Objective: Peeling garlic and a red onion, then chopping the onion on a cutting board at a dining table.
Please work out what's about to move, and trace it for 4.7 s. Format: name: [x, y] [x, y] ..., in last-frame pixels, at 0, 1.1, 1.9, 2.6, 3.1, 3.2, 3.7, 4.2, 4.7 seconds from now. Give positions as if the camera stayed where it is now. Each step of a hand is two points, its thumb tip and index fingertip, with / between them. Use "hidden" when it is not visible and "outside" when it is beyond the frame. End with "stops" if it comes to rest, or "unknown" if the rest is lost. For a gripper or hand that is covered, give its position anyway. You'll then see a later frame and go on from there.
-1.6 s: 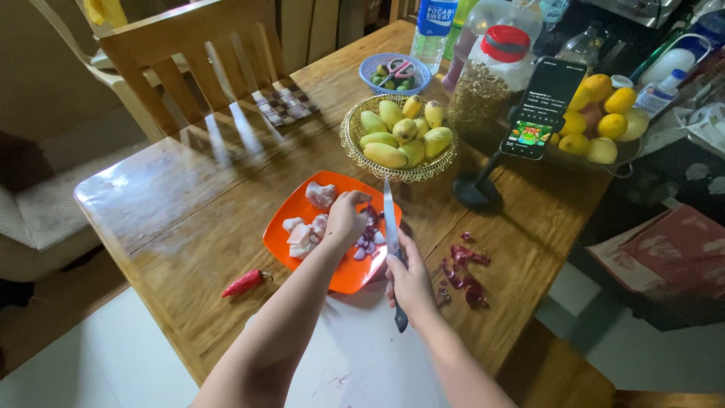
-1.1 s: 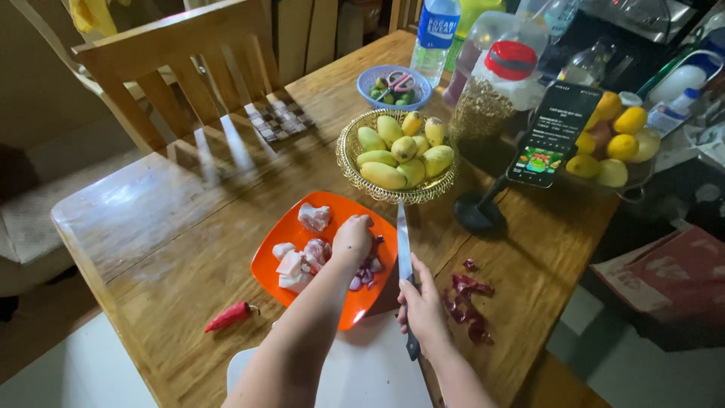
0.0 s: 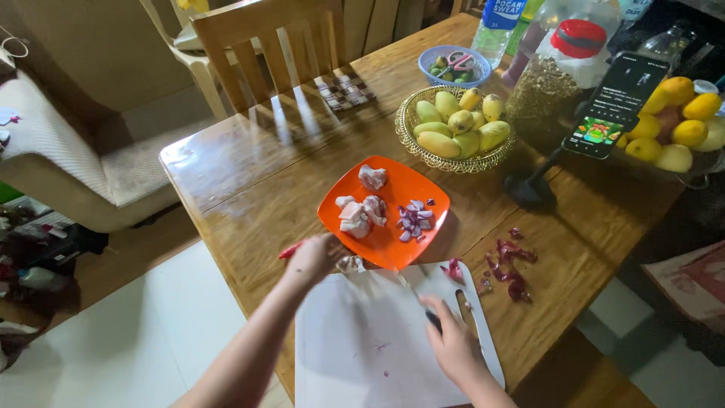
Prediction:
black-handled kitchen knife: [421, 304] [443, 350] stops
garlic bulb: [350, 264] [449, 287] [508, 250] [549, 268] [547, 260] [545, 259] [539, 258] [529, 264] [554, 267]
left hand: [340, 253]/[341, 248] [453, 301]/[433, 293] [504, 221]/[497, 248] [498, 236]/[488, 226] [541, 258]/[542, 253] [537, 256]/[539, 255] [518, 243]/[519, 247] [515, 236]/[509, 241] [493, 233]/[494, 237]
right hand: [428, 323]/[427, 298] [452, 300]/[451, 285] [521, 258]/[517, 241] [540, 271]/[552, 256] [537, 264]/[552, 253] [537, 263]/[551, 253] [546, 266]/[556, 245] [544, 265]/[543, 249] [563, 272]/[562, 254]

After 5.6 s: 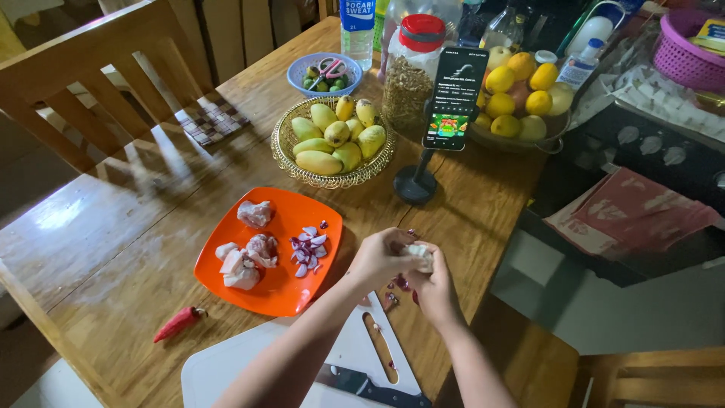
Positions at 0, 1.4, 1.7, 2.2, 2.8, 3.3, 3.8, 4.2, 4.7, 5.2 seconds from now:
garlic bulb: [419, 256] [434, 251] [439, 257] [416, 274] [415, 291] [398, 292] [389, 301] [383, 292] [373, 318] [361, 311]
left hand: [422, 265]/[409, 245] [394, 246]/[387, 219] [400, 243]/[405, 228] [419, 291]/[401, 275] [381, 284]/[392, 279] [400, 309]/[388, 288] [390, 315]/[381, 294] [381, 298]/[372, 284] [340, 283]/[359, 286] [358, 310]/[354, 307]
right hand: [407, 265]/[413, 245] [443, 244]/[432, 237] [448, 239]/[443, 245] [428, 246]/[424, 260] [436, 259]/[417, 280] [413, 274]/[397, 277] [396, 293]/[399, 287] [394, 289]/[396, 279] [385, 318]/[369, 307] [363, 313]/[359, 292]

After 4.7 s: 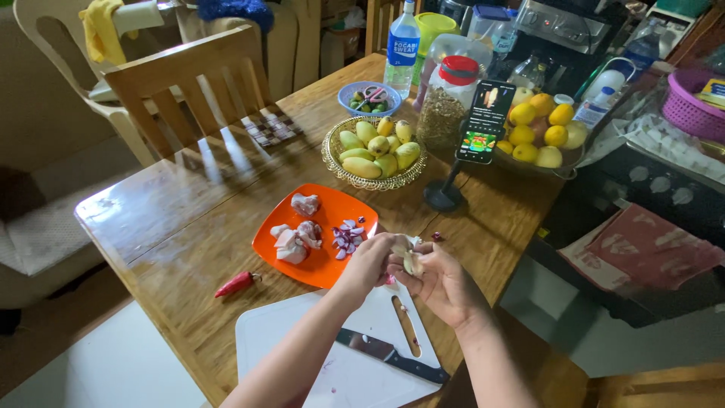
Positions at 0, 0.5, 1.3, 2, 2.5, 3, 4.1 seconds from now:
garlic bulb: [411, 262] [404, 253] [400, 253] [412, 242] [407, 240] [407, 236] [407, 254]
left hand: [387, 237]/[400, 243] [403, 250]/[397, 252] [399, 257]/[386, 255] [376, 239]/[392, 230] [393, 246]/[392, 249] [394, 243]/[390, 247] [407, 256]/[394, 240]
right hand: [423, 255]/[411, 248] [407, 252]/[403, 240] [407, 255]/[395, 245] [426, 237]/[423, 237] [418, 243]/[415, 237] [416, 240]/[413, 234] [405, 258]/[402, 248]

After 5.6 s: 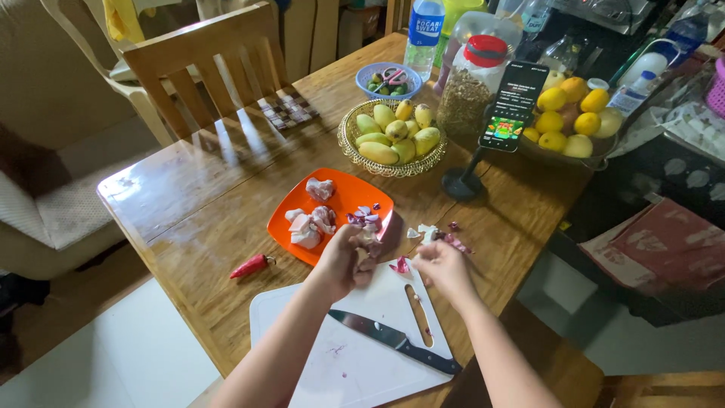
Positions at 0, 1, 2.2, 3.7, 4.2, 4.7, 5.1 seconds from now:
garlic bulb: [366, 249] [335, 276] [380, 266] [336, 285] [294, 283] [254, 281] [254, 281]
garlic clove: hidden hidden hidden hidden [320, 318] [318, 326] [345, 335]
left hand: [360, 230]/[371, 245] [301, 269]/[305, 285] [375, 278]/[365, 264] [342, 285]/[340, 280] [268, 277]/[262, 274] [299, 315]/[300, 307] [336, 339]/[342, 337]
right hand: [413, 262]/[417, 253] [343, 271]/[339, 263] [385, 275]/[381, 255] [397, 258]/[388, 263] [317, 325]/[319, 314] [403, 364]/[404, 335] [425, 382]/[421, 355]

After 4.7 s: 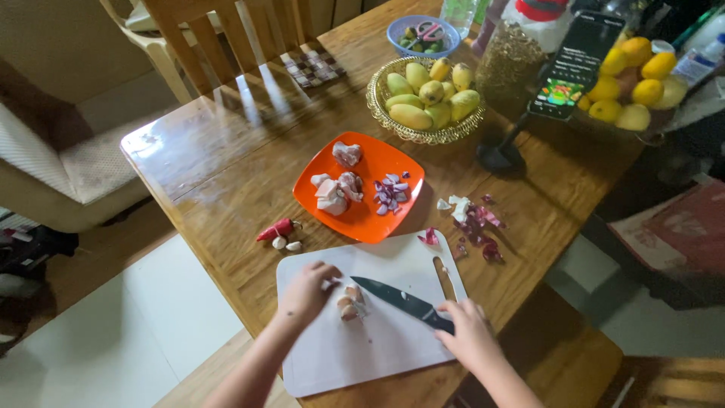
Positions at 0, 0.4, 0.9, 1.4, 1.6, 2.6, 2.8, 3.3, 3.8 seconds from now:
black-handled kitchen knife: [413, 306] [431, 315] [399, 304] [391, 302] [388, 301] [429, 306] stops
garlic clove: [353, 294] [381, 304] [383, 305] hidden hidden [419, 266] [455, 259] [482, 241] [500, 244]
left hand: [334, 282]/[335, 274] [370, 307]/[377, 306] [381, 310]/[377, 308] [378, 304]/[381, 306] [379, 303]/[381, 305] [422, 277]/[415, 251] [455, 267]/[450, 255] [478, 244]/[480, 239] [478, 211]/[478, 213]
right hand: [438, 334]/[439, 307] [458, 353]/[454, 327] [412, 327]/[424, 324] [403, 321]/[409, 315] [404, 322]/[409, 315] [435, 295]/[440, 286] [468, 259]/[457, 254] [491, 247]/[485, 238] [505, 252]/[501, 239]

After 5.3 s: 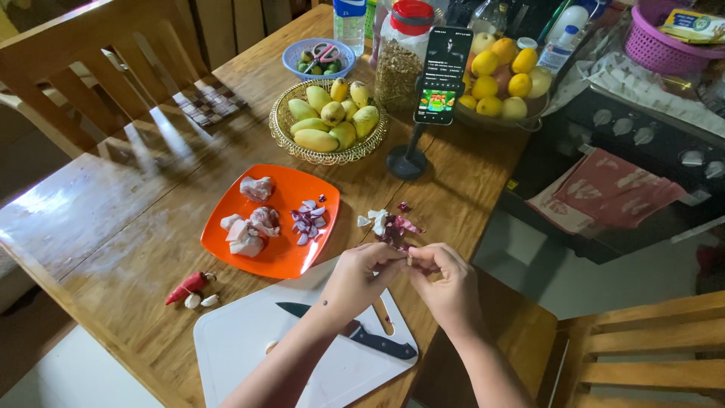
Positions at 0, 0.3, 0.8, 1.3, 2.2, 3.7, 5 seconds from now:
garlic clove: [409, 260] [407, 264] [418, 260] [415, 261] [407, 261] [404, 246] [416, 237]
left hand: [396, 268]/[400, 256] [398, 275]/[393, 263] [385, 248]/[385, 245] [402, 262]/[400, 262] [403, 263]/[400, 267] [399, 254]/[396, 244] [402, 232]/[402, 231]
right hand: [407, 266]/[414, 253] [405, 272]/[408, 250] [423, 266]/[427, 256] [417, 270]/[423, 258] [420, 264]/[410, 254] [411, 244]/[410, 241] [416, 243]/[417, 233]

